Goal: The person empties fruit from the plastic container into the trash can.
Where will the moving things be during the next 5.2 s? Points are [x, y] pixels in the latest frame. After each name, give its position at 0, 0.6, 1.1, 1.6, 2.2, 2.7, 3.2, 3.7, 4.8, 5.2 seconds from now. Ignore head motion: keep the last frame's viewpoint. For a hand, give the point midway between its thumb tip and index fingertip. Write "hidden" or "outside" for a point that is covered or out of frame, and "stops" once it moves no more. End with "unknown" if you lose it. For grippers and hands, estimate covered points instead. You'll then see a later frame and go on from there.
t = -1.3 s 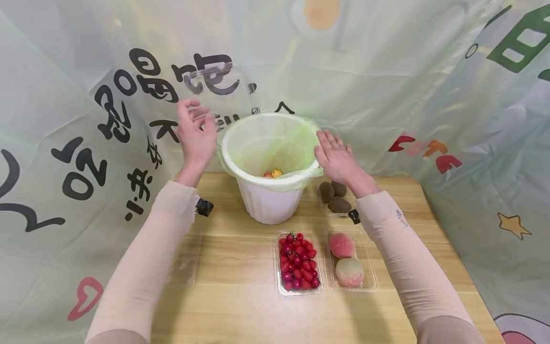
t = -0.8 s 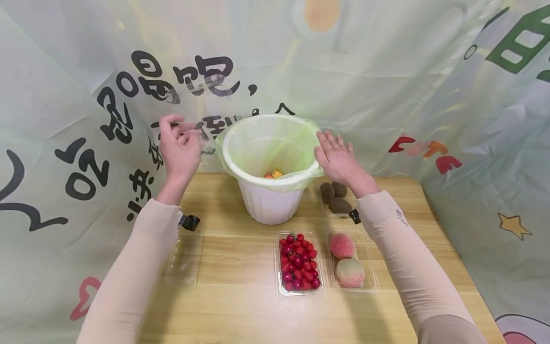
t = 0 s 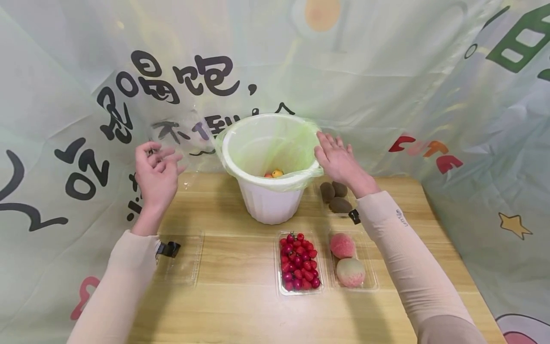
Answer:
small clear plastic tray: [187, 151] [200, 190] [219, 218] [231, 239] [238, 252] [239, 260] stops
left hand: [171, 151] [184, 191] [204, 214] [219, 232] [224, 243] [226, 249] [227, 254] [221, 244] [274, 253] [283, 253]

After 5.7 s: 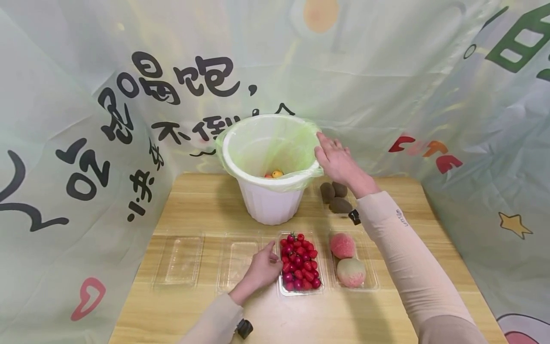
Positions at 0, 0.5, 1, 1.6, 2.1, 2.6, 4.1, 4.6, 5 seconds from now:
clear plastic berry container: [299, 263] [299, 263] [299, 263] [300, 263] [300, 265] [299, 266] [286, 234] [284, 223] [278, 197]
bunch of red strawberries and cherries: [299, 263] [299, 263] [299, 263] [300, 263] [300, 265] [299, 265] [284, 235] [283, 223] [276, 197]
left hand: [282, 253] [283, 254] [285, 254] [289, 256] [287, 260] [287, 261] [267, 226] [265, 213] [257, 190]

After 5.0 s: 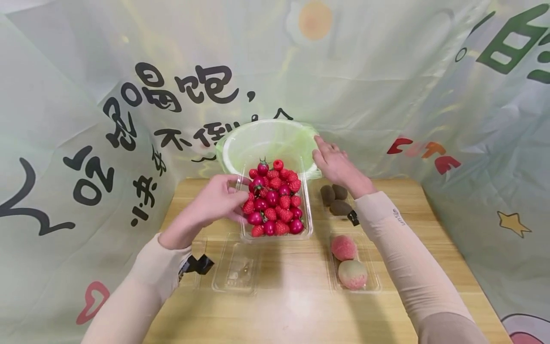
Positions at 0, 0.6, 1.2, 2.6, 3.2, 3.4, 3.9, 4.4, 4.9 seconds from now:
clear plastic berry container: [276, 199] [268, 159] [261, 138] [254, 132] [252, 130] [252, 130] [251, 128] stops
bunch of red strawberries and cherries: [274, 199] [266, 162] [260, 140] [256, 136] [253, 135] [253, 134] [254, 139] [257, 142] [253, 146]
left hand: [256, 192] [248, 159] [243, 137] [237, 127] [235, 127] [234, 126] [233, 124] stops

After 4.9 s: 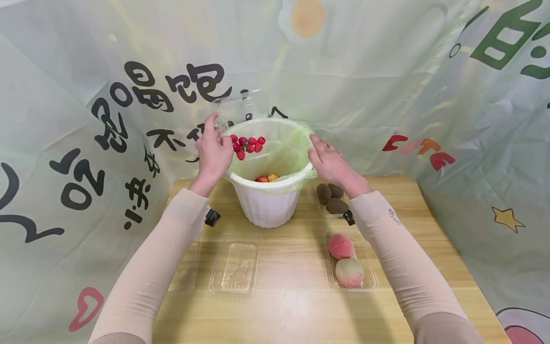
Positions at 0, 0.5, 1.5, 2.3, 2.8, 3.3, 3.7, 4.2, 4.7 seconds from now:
bunch of red strawberries and cherries: [247, 145] [248, 144] [248, 145] [244, 145] [247, 150] [263, 179] stops

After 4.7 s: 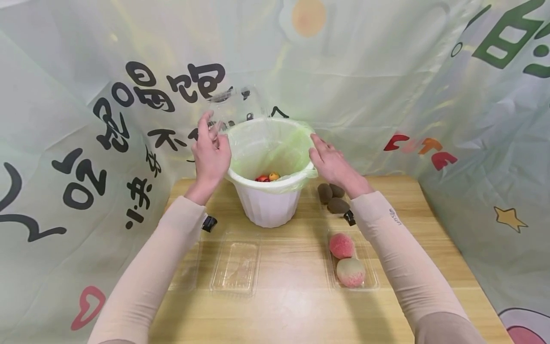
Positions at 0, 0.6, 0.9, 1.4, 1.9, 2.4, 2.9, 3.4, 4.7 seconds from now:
clear plastic berry container: [237, 119] [245, 114] [256, 128] [262, 146] [270, 170] [275, 194] [276, 214] [281, 233] [286, 248]
left hand: [220, 122] [230, 122] [236, 129] [241, 143] [246, 159] [251, 181] [253, 202] [261, 219] [272, 232]

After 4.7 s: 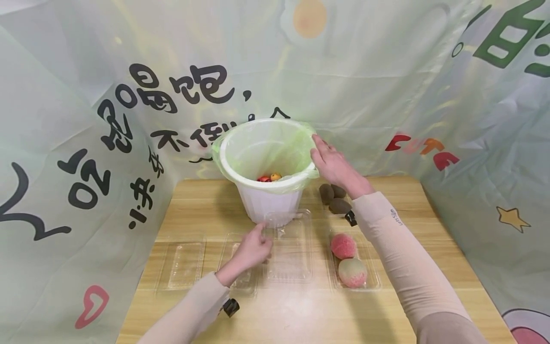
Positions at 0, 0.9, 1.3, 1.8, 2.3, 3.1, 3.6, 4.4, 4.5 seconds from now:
clear plastic berry container: [288, 247] [288, 254] [287, 256] [287, 257] [288, 259] [289, 262] stops
left hand: [274, 232] [275, 238] [273, 242] [274, 244] [275, 245] [273, 250] [255, 229] [210, 141] [216, 135]

